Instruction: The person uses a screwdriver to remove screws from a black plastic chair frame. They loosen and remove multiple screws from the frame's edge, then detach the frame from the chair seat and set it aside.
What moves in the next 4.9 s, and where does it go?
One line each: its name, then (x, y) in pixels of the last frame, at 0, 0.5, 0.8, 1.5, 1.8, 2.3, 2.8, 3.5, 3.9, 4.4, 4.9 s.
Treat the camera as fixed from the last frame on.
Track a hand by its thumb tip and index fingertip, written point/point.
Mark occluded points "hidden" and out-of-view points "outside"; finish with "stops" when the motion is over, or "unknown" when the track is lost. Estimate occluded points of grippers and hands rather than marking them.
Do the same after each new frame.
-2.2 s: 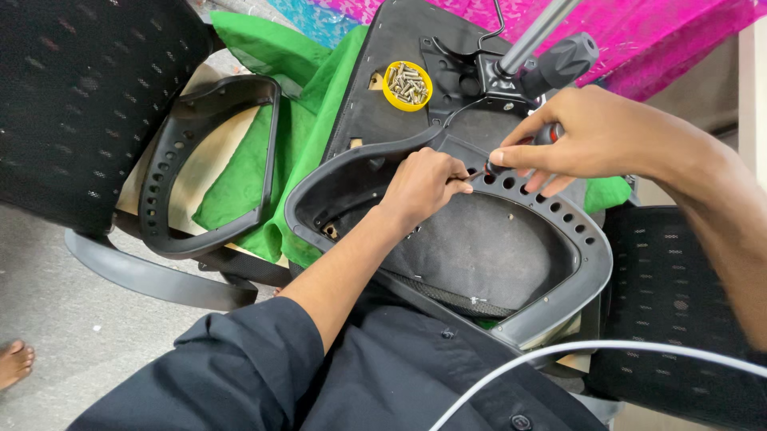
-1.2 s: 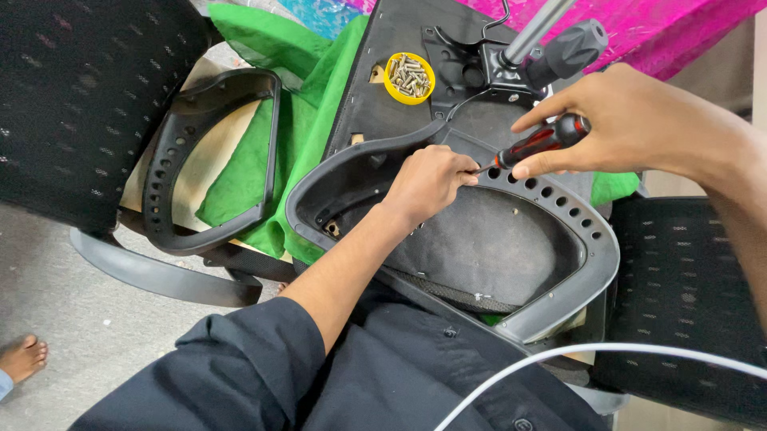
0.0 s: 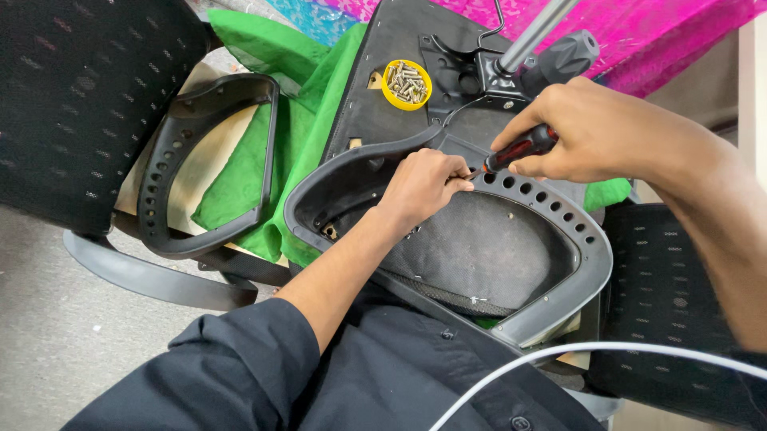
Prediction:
left hand: (472, 185)/(463, 177) (474, 182)/(473, 172) (474, 182)/(473, 173) (473, 186)/(469, 175) (476, 187)/(463, 177) (476, 190)/(462, 178) (474, 188)/(458, 175) (473, 187)/(459, 176) (470, 183)/(459, 173) (427, 190)/(439, 159) (440, 175)/(453, 147)
right hand: (513, 171)/(502, 144) (522, 172)/(489, 150) (518, 173)/(490, 138) (521, 174)/(509, 155) (520, 172)/(494, 148) (520, 180)/(480, 155) (495, 160)/(508, 150) (515, 174)/(491, 141) (507, 162)/(521, 139) (505, 169)/(497, 141) (522, 177)/(487, 170)

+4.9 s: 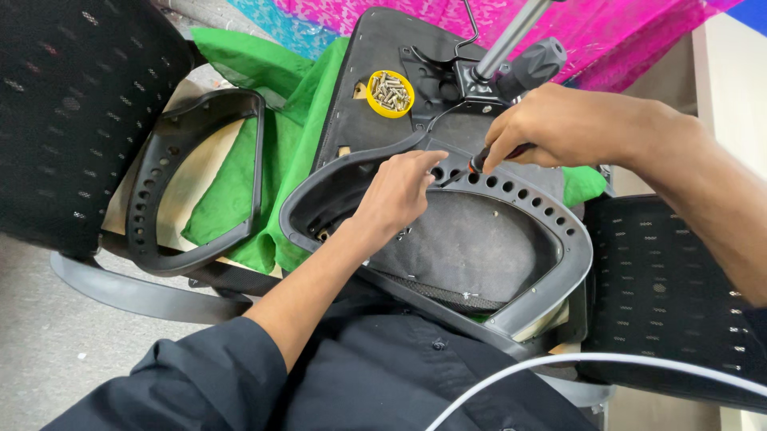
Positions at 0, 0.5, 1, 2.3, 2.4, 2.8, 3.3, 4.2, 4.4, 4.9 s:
black and red screwdriver: (489, 157) (501, 150) (499, 145) (508, 142) (507, 142) (499, 145) (499, 147) (498, 153) (499, 152) (498, 145)
left hand: (431, 179)/(442, 152) (470, 171)/(477, 160) (471, 175)/(476, 159) (472, 175)/(470, 162) (475, 172)/(471, 159) (490, 182)/(486, 142) (499, 172)/(483, 149) (492, 170)/(485, 147) (490, 173)/(488, 151) (502, 175)/(473, 150)
right hand: (509, 177)/(475, 171) (492, 188)/(464, 135) (485, 159)/(492, 151) (490, 159)/(513, 141) (490, 159)/(502, 143) (492, 159)/(494, 141) (498, 167)/(486, 139) (521, 162)/(478, 160) (487, 185)/(478, 149) (498, 159)/(489, 135)

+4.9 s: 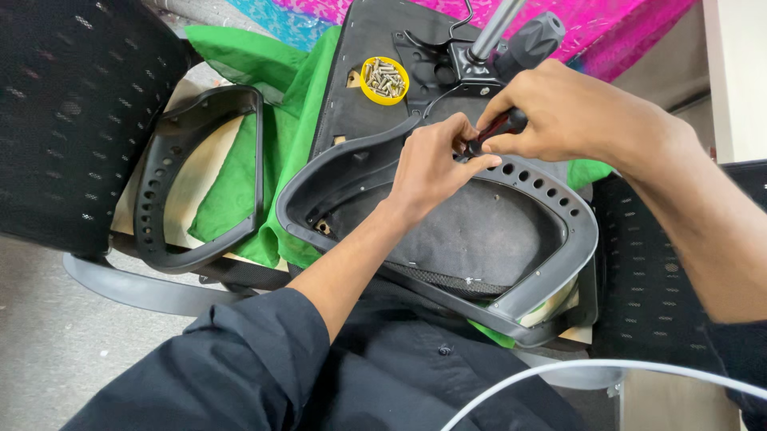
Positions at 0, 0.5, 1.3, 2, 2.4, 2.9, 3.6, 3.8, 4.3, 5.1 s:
left hand: (498, 163)/(468, 139) (488, 162)/(477, 137) (494, 165)/(462, 141) (485, 160)/(470, 137) (493, 165)/(463, 147) (501, 170)/(472, 139) (490, 158)/(473, 141) (494, 156)/(468, 138) (485, 157)/(475, 139) (478, 161)/(465, 136)
right hand: (493, 146)/(483, 123) (504, 151)/(475, 130) (489, 147)/(479, 124) (494, 153)/(460, 127) (499, 147)/(512, 128) (493, 154)/(477, 131) (497, 139)/(507, 113) (486, 145)/(496, 127) (505, 145)/(481, 122) (483, 138)/(491, 128)

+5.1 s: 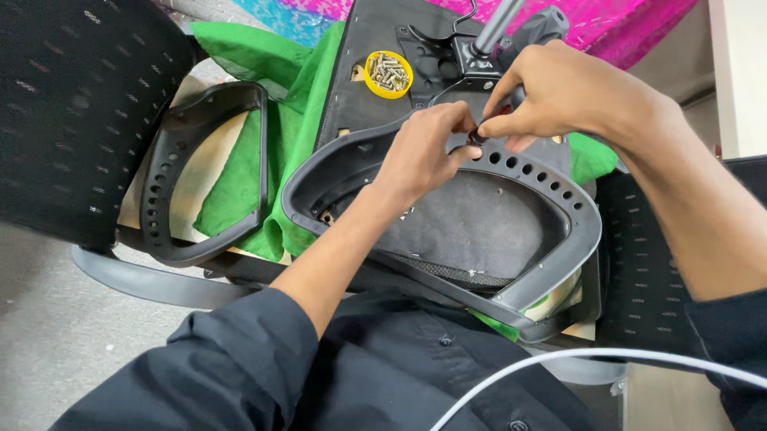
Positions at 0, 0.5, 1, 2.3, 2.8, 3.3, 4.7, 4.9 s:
black and red screwdriver: (491, 120) (488, 132) (483, 138) (485, 148) (496, 133) (501, 130) (478, 149) (474, 150)
left hand: (479, 154)/(466, 128) (390, 156)/(407, 109) (393, 155)/(408, 108) (395, 155)/(408, 110) (396, 154)/(410, 110) (395, 156)/(410, 110) (394, 153)/(405, 113) (386, 156)/(407, 113)
right hand: (484, 129)/(492, 120) (495, 150)/(467, 132) (473, 129)/(461, 108) (520, 149)/(464, 147) (490, 163)/(448, 120) (498, 143)/(502, 122) (494, 162)/(455, 150) (507, 156)/(460, 151)

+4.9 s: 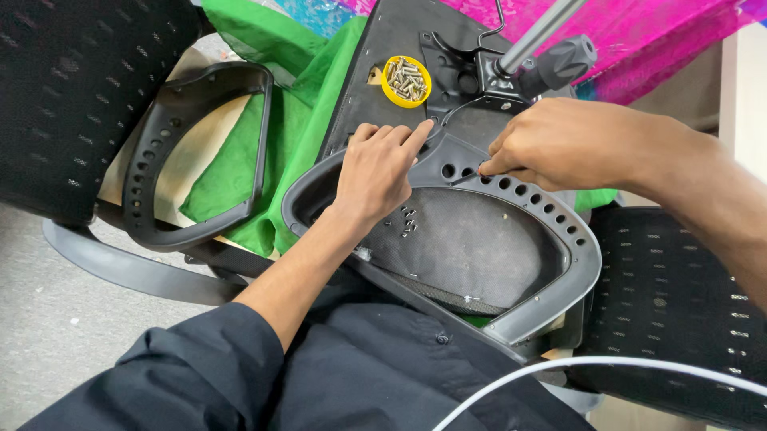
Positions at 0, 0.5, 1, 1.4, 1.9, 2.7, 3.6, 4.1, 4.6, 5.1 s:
black and red screwdriver: (490, 169) (509, 167) (518, 162) (513, 161) (507, 159) (510, 166) (480, 175) (502, 163) (521, 154) (510, 161)
left hand: (397, 162)/(425, 121) (408, 162)/(427, 122) (408, 160)/(426, 123) (399, 164)/(426, 123) (396, 170)/(425, 122) (397, 170)/(425, 126) (416, 168)/(430, 126) (480, 187)/(477, 170) (480, 183)/(484, 171) (405, 171)/(387, 154)
right hand: (523, 179)/(475, 168) (523, 182)/(489, 136) (512, 175)/(505, 169) (511, 178)/(501, 164) (505, 184)/(490, 158) (528, 182)/(480, 165) (514, 163)/(464, 172) (538, 145)/(470, 138) (502, 175)/(519, 152) (520, 171)/(513, 168)

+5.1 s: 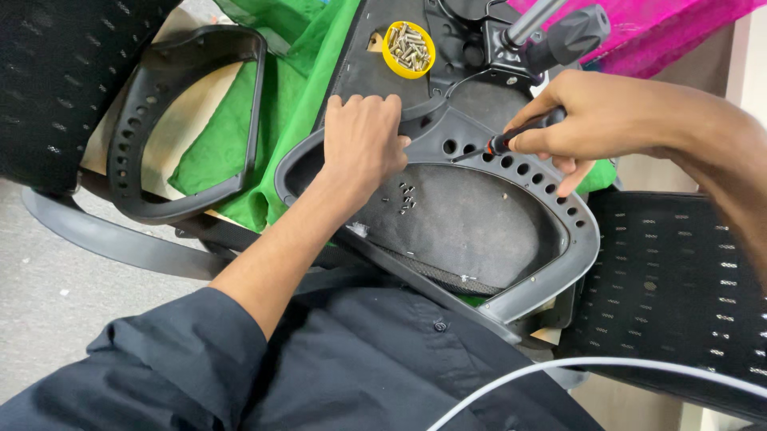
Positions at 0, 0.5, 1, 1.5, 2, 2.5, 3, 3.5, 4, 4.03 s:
black and red screwdriver: (514, 135) (510, 141) (499, 145) (495, 140) (510, 128) (504, 132) (480, 147) (509, 133) (493, 135) (493, 135)
right hand: (525, 145)/(517, 143) (523, 151)/(504, 138) (569, 143)/(494, 133) (530, 129)/(461, 119) (490, 140)/(501, 113) (504, 147)/(492, 122) (532, 135)/(468, 141) (495, 141)/(500, 122) (491, 150)/(491, 131) (489, 151)/(488, 132)

